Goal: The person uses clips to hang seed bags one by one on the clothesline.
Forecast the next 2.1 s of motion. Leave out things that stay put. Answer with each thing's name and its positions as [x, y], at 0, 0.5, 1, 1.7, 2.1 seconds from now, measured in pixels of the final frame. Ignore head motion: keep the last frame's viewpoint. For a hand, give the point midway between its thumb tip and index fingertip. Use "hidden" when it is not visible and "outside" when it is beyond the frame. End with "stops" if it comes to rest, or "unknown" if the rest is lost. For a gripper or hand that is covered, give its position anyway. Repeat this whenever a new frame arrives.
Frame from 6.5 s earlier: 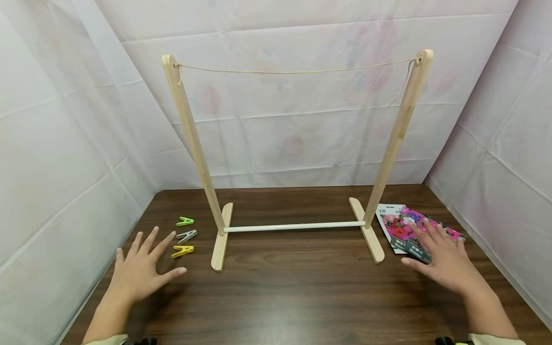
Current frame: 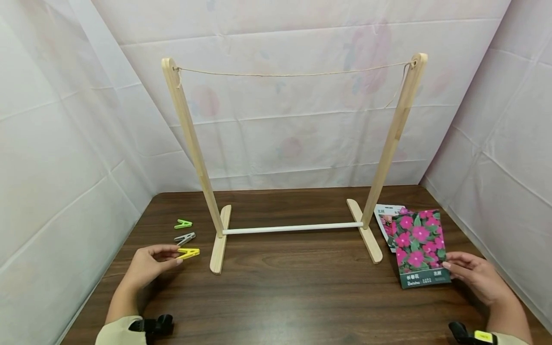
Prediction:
yellow clothespin: [190, 253] [198, 250] [207, 248] [224, 243] [234, 237]
pink flower seed bag: [421, 249] [411, 242] [400, 238] [388, 231] [381, 226]
left hand: [172, 255] [181, 253] [191, 251] [206, 246] [218, 240]
right hand: [439, 262] [428, 255] [417, 252] [404, 246] [399, 241]

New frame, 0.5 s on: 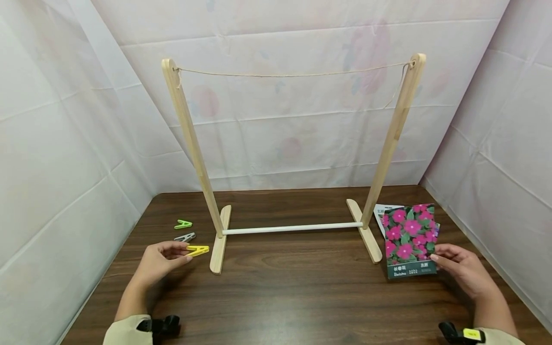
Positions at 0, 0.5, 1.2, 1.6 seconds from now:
yellow clothespin: [198, 250] [207, 248] [224, 243] [234, 237]
pink flower seed bag: [411, 241] [399, 238] [387, 231] [380, 226]
left hand: [181, 253] [191, 251] [206, 246] [218, 240]
right hand: [427, 254] [416, 252] [403, 246] [398, 241]

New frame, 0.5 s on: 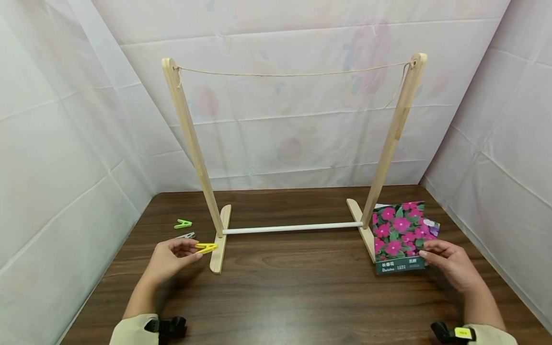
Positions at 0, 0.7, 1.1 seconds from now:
yellow clothespin: [207, 247] [224, 243] [234, 236]
pink flower seed bag: [399, 238] [388, 231] [381, 226]
left hand: [191, 251] [206, 246] [218, 240]
right hand: [417, 252] [403, 246] [398, 241]

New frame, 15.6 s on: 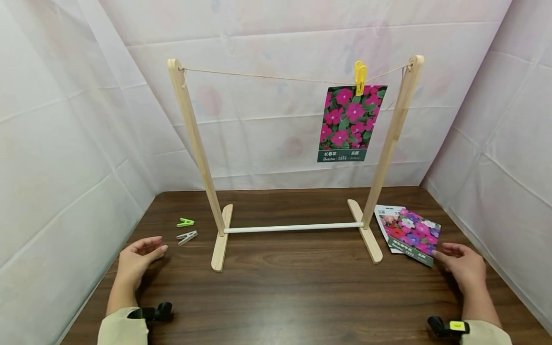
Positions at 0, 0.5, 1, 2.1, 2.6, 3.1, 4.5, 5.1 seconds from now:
gray clothespin: [187, 237] [187, 237] [187, 237] [190, 236] [188, 237] [187, 232] [208, 228] [223, 222]
multicolored petunia seed bag: [415, 237] [417, 237] [411, 238] [410, 239] [413, 237] [417, 236] [402, 214] [380, 206]
left hand: [156, 244] [159, 241] [162, 242] [173, 241] [171, 241] [170, 236] [191, 232] [205, 225]
right hand: [436, 250] [433, 250] [431, 252] [430, 257] [434, 256] [435, 255] [415, 242] [394, 235]

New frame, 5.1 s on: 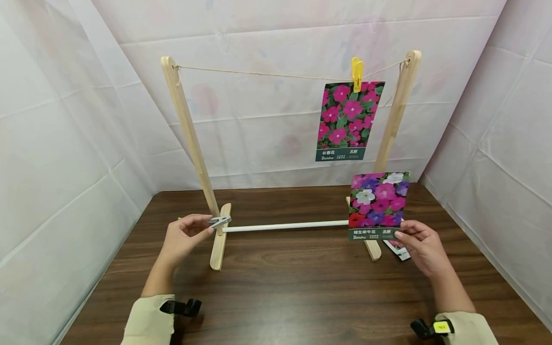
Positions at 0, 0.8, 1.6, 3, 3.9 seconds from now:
gray clothespin: [220, 222] [238, 211] [255, 193] [267, 130] [272, 75]
multicolored petunia seed bag: [378, 206] [355, 201] [340, 192] [322, 173] [304, 149]
left hand: [203, 225] [221, 212] [240, 191] [256, 124] [259, 65]
right hand: [392, 232] [371, 226] [358, 217] [341, 196] [325, 174]

